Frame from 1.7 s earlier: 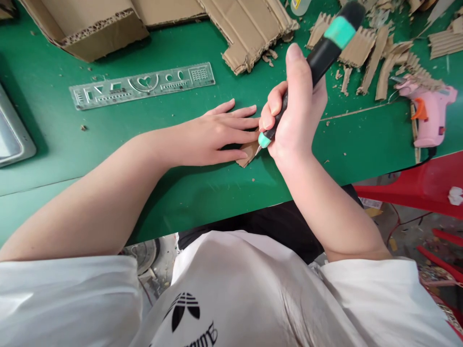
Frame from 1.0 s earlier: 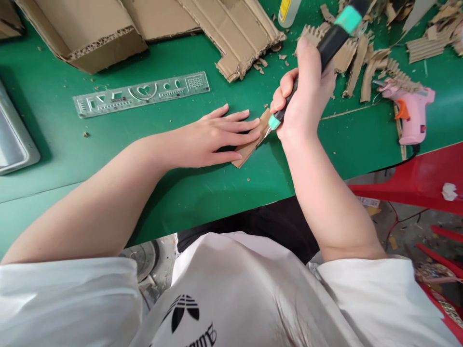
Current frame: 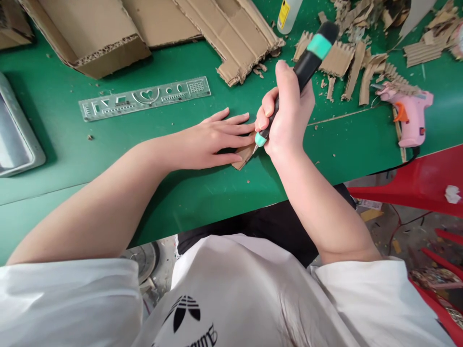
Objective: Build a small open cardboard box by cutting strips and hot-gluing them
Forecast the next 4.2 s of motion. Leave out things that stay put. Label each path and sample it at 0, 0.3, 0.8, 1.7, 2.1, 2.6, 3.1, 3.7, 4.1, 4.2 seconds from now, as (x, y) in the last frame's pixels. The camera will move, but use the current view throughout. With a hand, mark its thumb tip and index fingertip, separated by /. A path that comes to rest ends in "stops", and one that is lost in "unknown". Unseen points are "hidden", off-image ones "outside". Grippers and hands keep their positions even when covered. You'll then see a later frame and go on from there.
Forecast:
black and teal utility knife: (297, 82) (316, 64) (335, 65) (286, 93) (302, 79) (326, 71) (379, 53) (287, 87) (285, 81) (285, 79)
short cardboard strip: (247, 152) (251, 146) (254, 141) (243, 158) (248, 152) (253, 140) (255, 139) (221, 78) (214, 76) (214, 76)
left hand: (246, 158)/(259, 151) (246, 157)/(267, 142) (245, 156)/(265, 140) (246, 159)/(252, 158) (246, 159)/(260, 147) (246, 156)/(266, 138) (250, 158)/(260, 138) (234, 104)/(226, 101) (233, 100)/(223, 97) (233, 101)/(223, 96)
right hand: (298, 31)/(279, 79) (307, 19)/(293, 67) (333, 13)/(321, 59) (289, 45)/(269, 95) (302, 25)/(279, 74) (323, 32)/(310, 61) outside/(349, 21) (267, 97)/(278, 76) (276, 77)/(274, 65) (272, 74)/(266, 64)

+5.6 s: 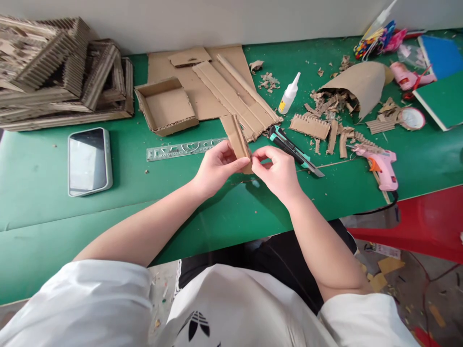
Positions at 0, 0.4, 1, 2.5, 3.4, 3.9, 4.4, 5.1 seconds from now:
short cardboard strip: (237, 145) (232, 140) (232, 138) (220, 131) (244, 148) (243, 157) (246, 160) (249, 171)
left hand: (253, 161)/(245, 152) (247, 154)/(242, 144) (256, 167)/(245, 150) (247, 157)/(235, 141) (259, 174)/(255, 155) (254, 161)/(251, 161) (255, 163)/(255, 162) (258, 169)/(255, 175)
right hand: (253, 160)/(252, 162) (254, 153)/(251, 155) (255, 163)/(252, 166) (260, 154)/(251, 150) (261, 153)/(256, 152) (254, 159)/(250, 164) (260, 157)/(252, 158) (276, 150)/(269, 155)

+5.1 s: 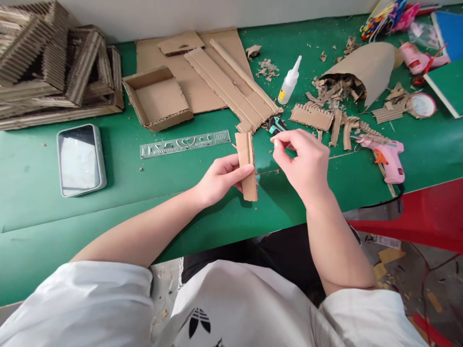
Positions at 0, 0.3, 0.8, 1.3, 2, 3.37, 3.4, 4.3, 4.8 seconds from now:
short cardboard strip: (247, 167) (246, 162) (247, 169) (247, 164) (240, 157) (245, 151) (245, 152) (236, 141) (242, 146)
left hand: (257, 165)/(253, 170) (254, 163)/(258, 161) (257, 168)/(254, 172) (260, 168)/(254, 169) (246, 159)/(252, 146) (254, 158)/(247, 159) (255, 159)/(247, 160) (249, 152)/(243, 151) (254, 159)/(246, 157)
right hand: (276, 143)/(268, 148) (258, 156)/(251, 160) (275, 148)/(267, 157) (260, 155)/(256, 160) (269, 138)/(267, 148) (266, 153)/(260, 161) (267, 152)/(261, 158) (258, 154)/(254, 158) (258, 153)/(253, 158)

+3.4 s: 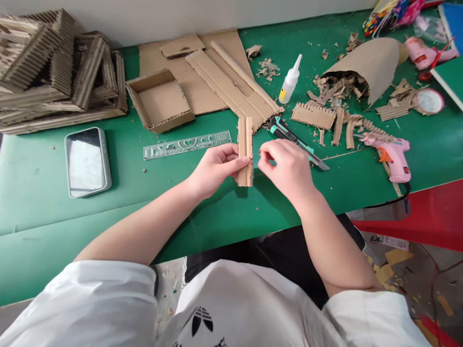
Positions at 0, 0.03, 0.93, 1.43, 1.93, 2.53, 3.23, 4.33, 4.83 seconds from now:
short cardboard strip: (245, 151) (245, 152) (236, 141) (242, 147) (242, 148) (237, 140) (226, 131) (233, 137) (229, 133)
left hand: (254, 159)/(247, 159) (254, 159)/(248, 160) (248, 153)/(243, 151) (254, 159)/(246, 158) (250, 156)/(244, 157) (247, 150)/(243, 151) (237, 139)/(234, 139) (244, 148)/(239, 150) (240, 145)/(237, 141)
right hand: (266, 153)/(260, 161) (267, 152)/(261, 158) (258, 154)/(254, 158) (258, 153)/(253, 158) (260, 156)/(256, 162) (256, 155)/(249, 155) (259, 156)/(253, 161) (256, 154)/(249, 152) (253, 163)/(251, 168)

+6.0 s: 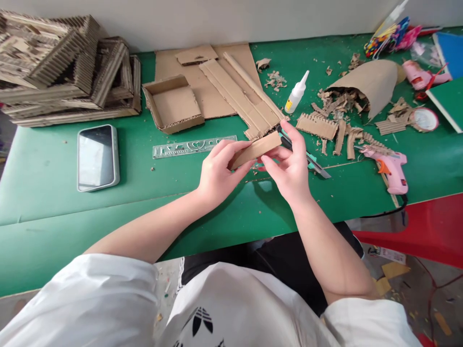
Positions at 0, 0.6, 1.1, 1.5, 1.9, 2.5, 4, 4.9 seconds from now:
left hand: (253, 160)/(250, 146) (254, 166)/(256, 154) (254, 161)/(250, 149) (251, 162)/(249, 149) (252, 163)/(250, 150) (250, 162)/(250, 149) (251, 163)/(250, 150) (249, 164)/(255, 152)
right hand: (261, 157)/(282, 121) (267, 159)/(275, 127) (288, 138)/(281, 138) (266, 153)/(265, 158) (284, 148)/(286, 149) (268, 152)/(269, 154) (276, 151)/(279, 154) (260, 161)/(262, 160)

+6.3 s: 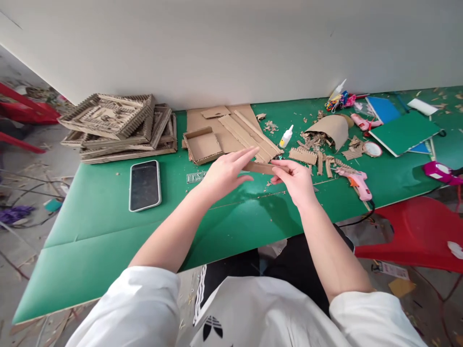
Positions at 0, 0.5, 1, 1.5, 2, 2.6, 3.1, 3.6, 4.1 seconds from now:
short cardboard strip: (259, 169) (251, 171) (271, 164) (262, 168) (247, 187) (244, 189) (253, 174) (258, 184) (251, 183)
small open cardboard box: (203, 147) (203, 147) (203, 147) (197, 147) (231, 202) (233, 204) (234, 205) (238, 207) (238, 207)
left hand: (251, 175)/(260, 152) (246, 176)/(252, 166) (192, 141)/(175, 136) (183, 151)/(172, 134) (216, 205)/(205, 190) (221, 213)/(208, 196) (223, 213)/(211, 197) (235, 180)/(244, 176) (235, 174)/(243, 167)
right hand: (271, 167)/(269, 162) (261, 175)/(260, 169) (269, 162)/(270, 164) (262, 171)/(260, 167) (249, 189)/(244, 180) (246, 193)/(240, 186) (255, 176)/(248, 171) (259, 171)/(250, 179) (256, 187)/(254, 185)

